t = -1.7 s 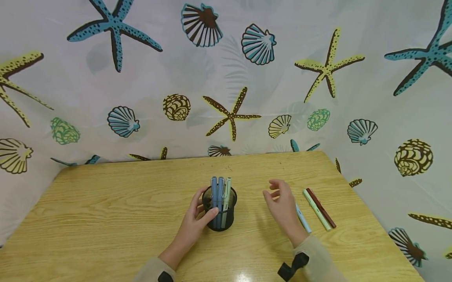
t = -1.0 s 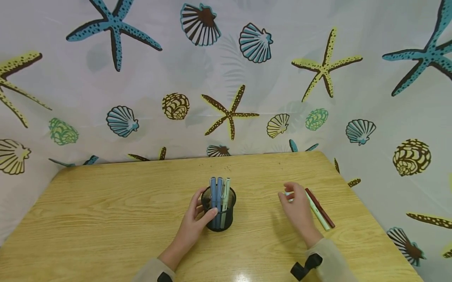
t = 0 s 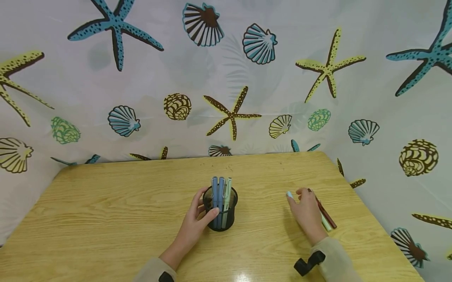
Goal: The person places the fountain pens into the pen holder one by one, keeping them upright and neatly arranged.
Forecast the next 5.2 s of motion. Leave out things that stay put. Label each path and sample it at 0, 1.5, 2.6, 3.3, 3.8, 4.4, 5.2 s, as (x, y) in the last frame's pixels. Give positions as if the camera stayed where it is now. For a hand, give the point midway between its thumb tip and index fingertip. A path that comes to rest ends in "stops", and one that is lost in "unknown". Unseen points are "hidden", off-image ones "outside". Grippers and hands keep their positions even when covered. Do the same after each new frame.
light blue fountain pen: (300, 212) (298, 212) (292, 207) (281, 205) (273, 201) (266, 194) (255, 182)
right hand: (273, 189) (274, 196) (268, 189) (258, 184) (253, 182) (248, 176) (240, 167)

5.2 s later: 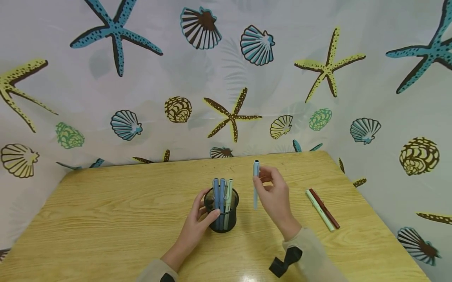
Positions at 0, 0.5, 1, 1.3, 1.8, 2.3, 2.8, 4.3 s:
light blue fountain pen: (256, 184) (250, 179) (242, 178) (238, 182) (235, 193) (231, 203) stops
right hand: (241, 169) (237, 167) (231, 166) (228, 170) (225, 175) (225, 179) (228, 181) (246, 183)

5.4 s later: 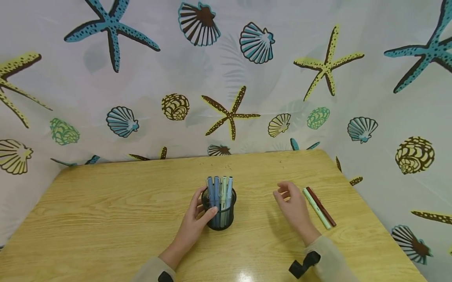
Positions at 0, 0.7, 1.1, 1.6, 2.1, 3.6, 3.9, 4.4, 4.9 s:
pale green fountain pen: (316, 208) (316, 208) (316, 208) (316, 208) (317, 208) (315, 208) (315, 207) (312, 202) (308, 198)
right hand: (258, 183) (271, 183) (281, 185) (286, 189) (289, 194) (291, 197) (291, 194) (287, 188) (283, 185)

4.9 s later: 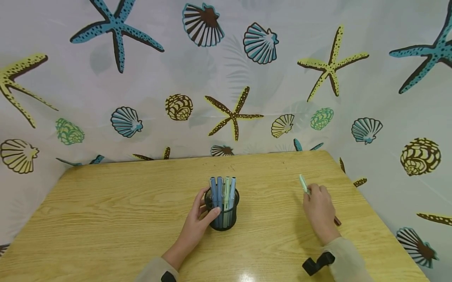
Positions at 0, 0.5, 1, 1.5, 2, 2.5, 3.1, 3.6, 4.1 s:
pale green fountain pen: (311, 199) (302, 197) (291, 195) (282, 195) (275, 192) (263, 189) (253, 183) (247, 177) (241, 176)
right hand: (287, 186) (278, 185) (270, 184) (261, 181) (255, 179) (245, 176) (238, 172) (234, 169) (230, 168)

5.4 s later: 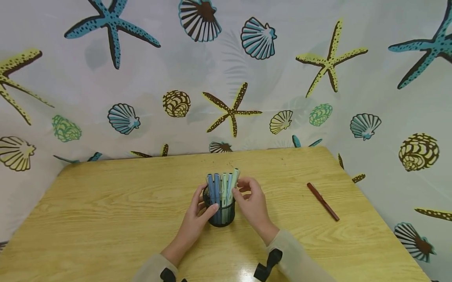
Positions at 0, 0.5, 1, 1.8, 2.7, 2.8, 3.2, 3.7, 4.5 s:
right hand: (223, 180) (225, 180) (231, 181) (242, 183) (255, 185) (257, 185) (265, 186) (277, 185) (291, 184)

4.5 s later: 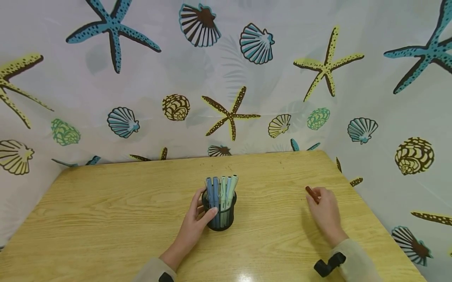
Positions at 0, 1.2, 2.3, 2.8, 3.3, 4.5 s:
dark red fountain pen: (321, 205) (321, 205) (321, 204) (319, 202) (311, 196) (287, 191)
right hand: (289, 187) (293, 190) (293, 189) (292, 187) (285, 180) (266, 173)

